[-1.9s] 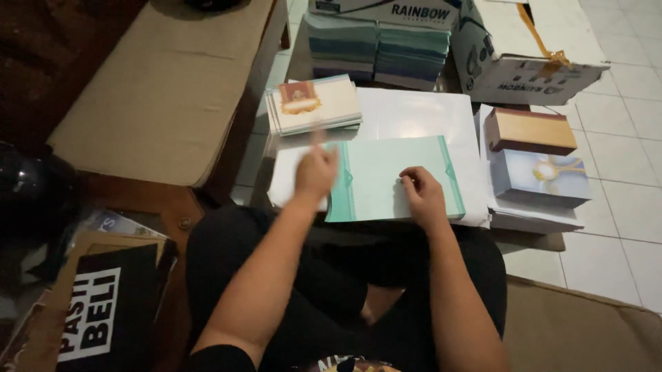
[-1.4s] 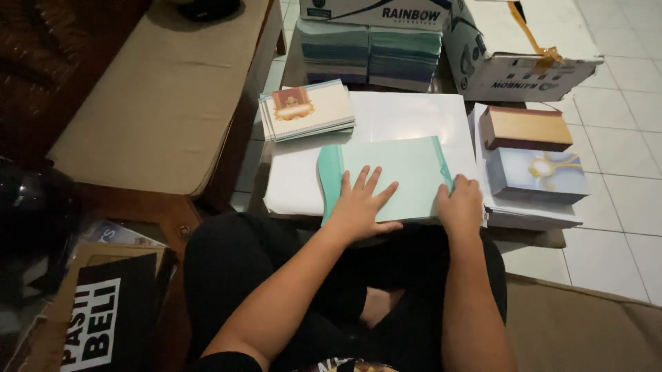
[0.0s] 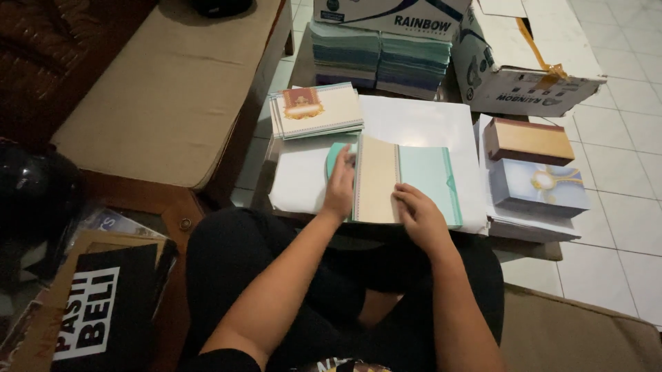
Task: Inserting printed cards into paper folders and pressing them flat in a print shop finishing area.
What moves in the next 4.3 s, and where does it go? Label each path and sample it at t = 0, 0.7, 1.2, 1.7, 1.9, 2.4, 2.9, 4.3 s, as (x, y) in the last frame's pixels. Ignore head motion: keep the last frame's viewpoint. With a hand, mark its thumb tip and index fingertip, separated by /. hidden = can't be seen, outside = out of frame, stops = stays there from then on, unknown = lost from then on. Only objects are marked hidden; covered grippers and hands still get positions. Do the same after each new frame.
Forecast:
cream and teal printed folding card: (372, 182) (372, 187) (369, 185) (372, 186) (371, 186) (388, 214) (376, 178) (367, 188)
left hand: (351, 170)/(349, 146) (390, 176)/(399, 158) (384, 173)/(387, 152) (385, 172)/(388, 151) (384, 172)/(387, 152) (382, 188)/(389, 176) (356, 170)/(345, 154) (388, 181)/(377, 158)
right hand: (401, 207)/(392, 195) (406, 223)/(394, 197) (394, 169)/(389, 148) (408, 229)/(397, 204) (398, 209)/(405, 198) (419, 192)/(418, 191) (405, 193)/(417, 177) (401, 221)/(386, 193)

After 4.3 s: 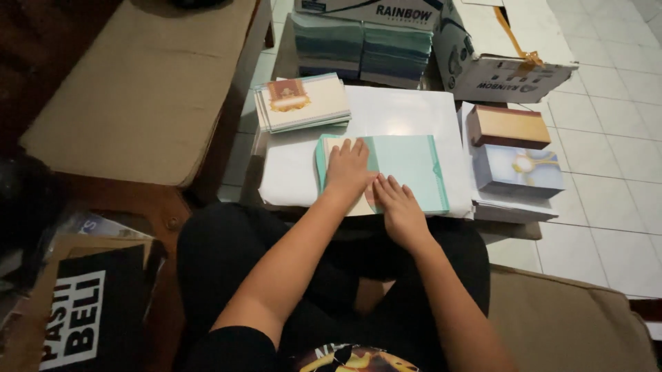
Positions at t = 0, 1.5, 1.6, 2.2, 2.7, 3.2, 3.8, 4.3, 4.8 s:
cream and teal printed folding card: (356, 177) (351, 171) (351, 175) (349, 176) (350, 175) (353, 175) (351, 174) (314, 96) (304, 99)
left hand: (377, 169)/(365, 146) (369, 163)/(372, 162) (365, 164)/(373, 145) (366, 166)/(365, 145) (363, 166)/(362, 143) (371, 159)/(372, 138) (355, 216)/(364, 184) (284, 118)/(267, 113) (302, 115)/(285, 100)
right hand: (391, 208)/(375, 181) (374, 185)/(370, 188) (374, 197)/(378, 181) (378, 195)/(374, 171) (371, 156)/(365, 136) (380, 191)/(375, 167) (372, 175)/(372, 166) (390, 171)/(384, 158) (376, 180)/(374, 171)

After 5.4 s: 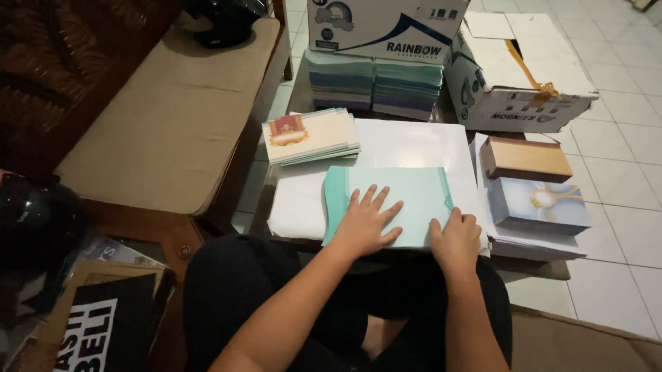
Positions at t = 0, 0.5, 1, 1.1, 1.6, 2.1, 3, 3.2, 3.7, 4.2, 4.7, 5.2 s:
cream and teal printed folding card: (390, 205) (389, 204) (382, 200) (381, 197) (370, 205) (368, 204) (371, 208) (370, 209) (374, 207) (370, 214) (369, 216) (351, 221)
cream and teal printed folding card: hidden (429, 193) (398, 200) (416, 191) (415, 198) stops
left hand: (401, 231)/(402, 204) (394, 210)/(395, 209) (385, 195)/(393, 205) (386, 203)/(389, 202) (379, 210)/(378, 185) (386, 201)/(392, 179) (386, 191)/(386, 170) (386, 191)/(387, 170) (389, 189)/(391, 170) (386, 238)/(398, 209) (341, 187)/(335, 174) (378, 213)/(378, 192)
right hand: (434, 222)/(456, 212) (410, 225)/(413, 200) (388, 235)/(403, 201) (409, 226)/(426, 200) (392, 229)/(393, 207) (396, 215)/(390, 190) (404, 235)/(393, 207) (403, 223)/(393, 197) (402, 217)/(396, 192) (434, 205)/(431, 187) (412, 207)/(390, 199) (393, 219)/(377, 191)

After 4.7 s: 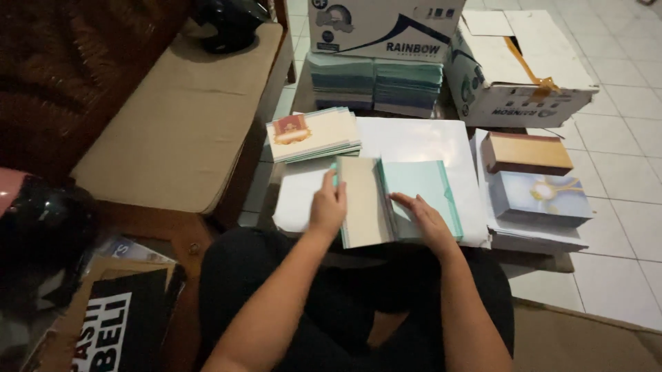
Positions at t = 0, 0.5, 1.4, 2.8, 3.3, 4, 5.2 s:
cream and teal printed folding card: (364, 202) (364, 205) (360, 207) (358, 208) (362, 207) (362, 208) (332, 114)
left hand: (343, 183)/(338, 171) (380, 208)/(380, 188) (368, 203)/(373, 187) (374, 201)/(373, 181) (373, 200)/(371, 179) (382, 257)/(375, 207) (297, 144)/(297, 140)
right hand: (413, 201)/(391, 194) (395, 215)/(379, 187) (371, 233)/(382, 206) (380, 225)/(384, 201) (377, 189)/(376, 169) (390, 221)/(384, 199) (419, 202)/(412, 201)

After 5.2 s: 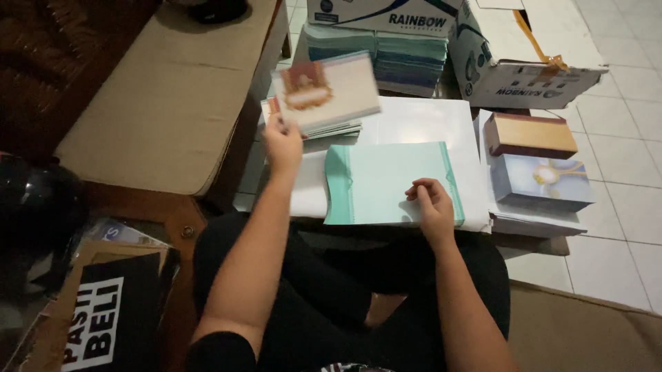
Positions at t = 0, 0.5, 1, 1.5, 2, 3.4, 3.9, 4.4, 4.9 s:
cream and teal printed folding card: (331, 91) (315, 109) stops
cream and teal printed folding card: (389, 183) (389, 183) (389, 183) (380, 179) (356, 192) (347, 195) (366, 192) stops
left hand: (294, 123)/(294, 118) (280, 131)/(261, 118) (338, 152)/(326, 132) (405, 205)/(401, 179) (390, 183)/(399, 182) (378, 187)/(376, 165) (374, 182)/(384, 162) (377, 168)/(383, 147) (386, 168)/(388, 149)
right hand: (420, 186)/(414, 184) (403, 195)/(399, 190) (431, 199)/(423, 191) (440, 195)/(458, 189) (410, 205)/(415, 186) (403, 207)/(393, 184) (398, 193)/(388, 169) (405, 203)/(392, 179) (399, 193)/(393, 170)

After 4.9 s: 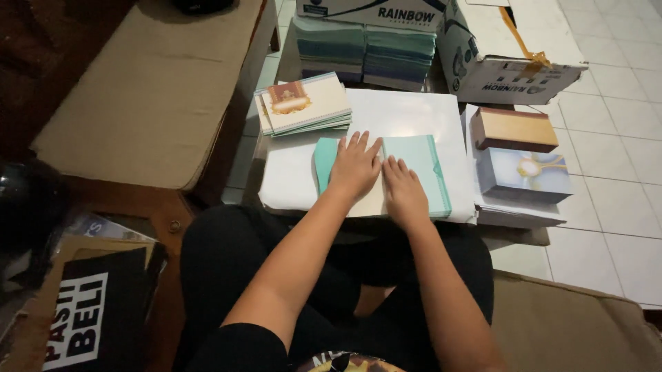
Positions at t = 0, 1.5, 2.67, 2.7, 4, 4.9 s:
left hand: (376, 159)/(378, 141) (381, 174)/(391, 163) (373, 187)/(378, 170) (374, 187)/(376, 169) (360, 167)/(364, 149) (372, 173)/(386, 164)
right hand: (389, 184)/(383, 162) (388, 197)/(397, 173) (385, 199)/(375, 175) (384, 198)/(376, 172) (360, 210)/(380, 186) (403, 186)/(401, 169)

